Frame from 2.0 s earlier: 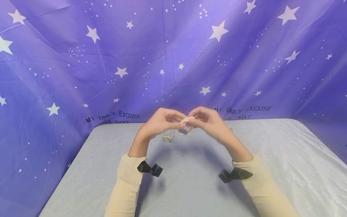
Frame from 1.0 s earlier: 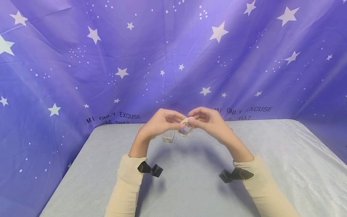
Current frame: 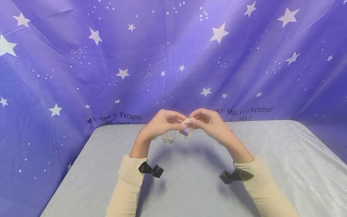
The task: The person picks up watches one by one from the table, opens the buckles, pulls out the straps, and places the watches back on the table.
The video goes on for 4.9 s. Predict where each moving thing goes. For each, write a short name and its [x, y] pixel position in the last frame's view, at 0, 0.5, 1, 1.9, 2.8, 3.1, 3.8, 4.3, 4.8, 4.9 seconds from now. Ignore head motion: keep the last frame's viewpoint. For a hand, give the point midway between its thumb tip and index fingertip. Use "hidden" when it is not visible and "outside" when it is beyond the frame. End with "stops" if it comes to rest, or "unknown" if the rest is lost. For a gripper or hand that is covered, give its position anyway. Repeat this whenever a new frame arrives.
right hand: [192, 121] [191, 121] [192, 120] [195, 118] [194, 118] [196, 116] [198, 114] stops

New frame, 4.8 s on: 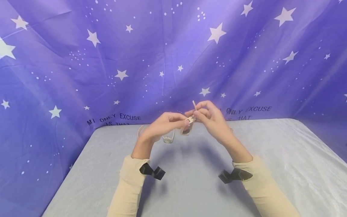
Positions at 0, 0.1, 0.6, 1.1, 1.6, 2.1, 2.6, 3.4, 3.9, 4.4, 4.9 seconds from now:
left hand: [192, 124] [192, 122] [193, 121] [192, 119] [194, 116] [197, 114] [199, 117] [193, 115] [190, 114] stops

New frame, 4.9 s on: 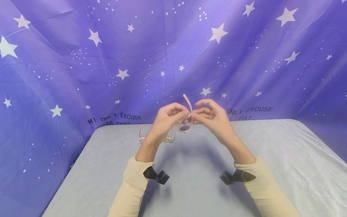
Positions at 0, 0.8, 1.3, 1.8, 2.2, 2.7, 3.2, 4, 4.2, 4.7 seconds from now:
right hand: [197, 111] [196, 114] [194, 115] [195, 115] [194, 116] [194, 116] stops

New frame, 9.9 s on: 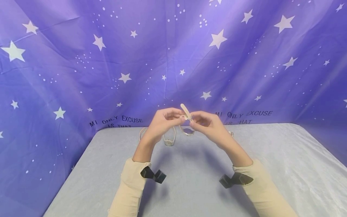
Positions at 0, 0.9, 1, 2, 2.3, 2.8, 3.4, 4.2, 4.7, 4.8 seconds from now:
cream strap wristwatch: [188, 124] [188, 123] [188, 123] [188, 123] [188, 122] [188, 123] [186, 118] [191, 127] [188, 137] [188, 137]
left hand: [187, 118] [187, 118] [187, 118] [185, 116] [186, 115] [187, 116] [179, 108] [186, 119] [184, 131] [184, 132]
right hand: [191, 121] [193, 120] [193, 120] [193, 121] [194, 120] [194, 120] [199, 114] [201, 119] [196, 130] [196, 130]

